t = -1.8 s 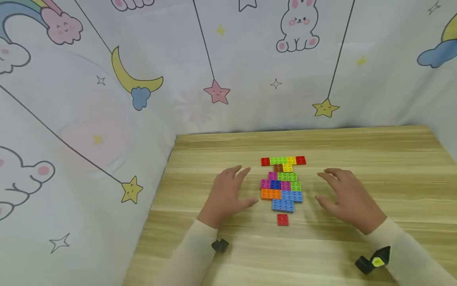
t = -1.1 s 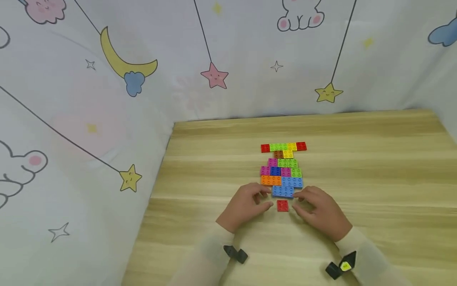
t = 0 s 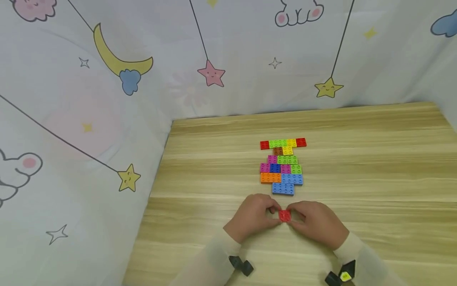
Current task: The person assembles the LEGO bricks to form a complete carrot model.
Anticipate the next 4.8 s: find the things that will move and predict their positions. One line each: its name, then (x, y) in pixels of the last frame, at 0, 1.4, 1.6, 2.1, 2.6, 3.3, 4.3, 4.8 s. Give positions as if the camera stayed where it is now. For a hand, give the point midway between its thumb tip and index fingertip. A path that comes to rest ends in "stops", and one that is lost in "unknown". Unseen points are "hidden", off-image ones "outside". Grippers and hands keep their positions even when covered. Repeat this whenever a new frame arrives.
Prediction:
light blue 2x4 brick: (283, 189) (283, 189) (283, 190) (286, 194) (287, 207) (288, 214) (287, 215) (288, 212)
left hand: (276, 216) (267, 189) (266, 189) (267, 192) (274, 208) (274, 215) (273, 218) (274, 213)
right hand: (281, 215) (286, 191) (285, 192) (287, 197) (289, 209) stops

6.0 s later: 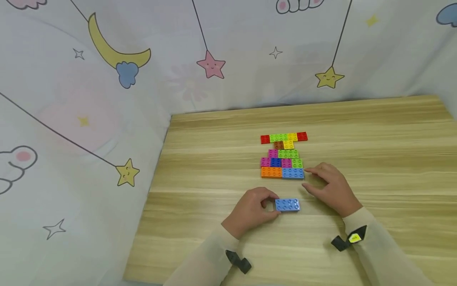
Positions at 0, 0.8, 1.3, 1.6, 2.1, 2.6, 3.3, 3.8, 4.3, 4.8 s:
light blue 2x4 brick: (293, 173) (293, 174) (293, 175) (296, 176) (300, 185) (300, 195) stops
right hand: (298, 179) (295, 176) (295, 177) (297, 177) (301, 185) (300, 195) (298, 200) stops

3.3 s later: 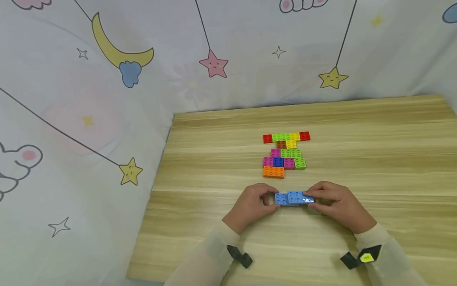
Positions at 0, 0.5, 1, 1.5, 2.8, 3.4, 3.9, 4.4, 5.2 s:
left hand: (275, 200) (275, 200) (275, 200) (274, 199) (276, 200) (276, 200) (276, 201) (275, 201) (263, 176)

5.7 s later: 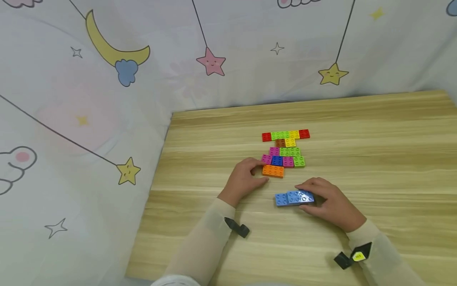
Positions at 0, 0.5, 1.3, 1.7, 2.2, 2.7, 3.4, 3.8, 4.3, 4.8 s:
orange 2x4 brick: (273, 171) (275, 172) (273, 192) (275, 194) stops
left hand: (263, 171) (266, 174) (263, 192) (266, 195) (268, 197) stops
right hand: (293, 198) (292, 198) (293, 198) (293, 196) (293, 196) (293, 197) (293, 197) (293, 198) (294, 197) (307, 174)

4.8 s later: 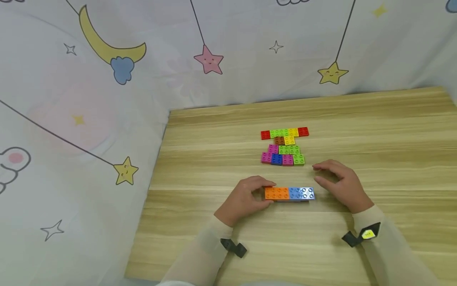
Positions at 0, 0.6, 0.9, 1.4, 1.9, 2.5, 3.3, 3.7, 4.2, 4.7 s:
light blue 2x4 brick: (302, 194) (300, 191) (300, 191) (298, 190) (291, 187) stops
lime green square brick: (299, 160) (299, 159) (299, 160) (303, 163) (304, 182) stops
right hand: (307, 172) (294, 161) (294, 161) (298, 164) (301, 186) (298, 186) (295, 181) (295, 184) (295, 182) (303, 171)

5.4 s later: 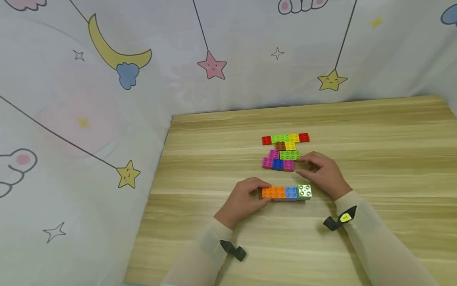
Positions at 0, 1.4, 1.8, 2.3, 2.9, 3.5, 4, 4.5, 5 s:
magenta square brick: (288, 165) (296, 166) (294, 186) (292, 188) stops
left hand: (267, 193) (267, 193) (267, 192) (267, 192) (267, 192) (267, 192) (267, 192) (266, 189) (259, 163)
right hand: (290, 166) (292, 169) (291, 188) (289, 191) (285, 190) stops

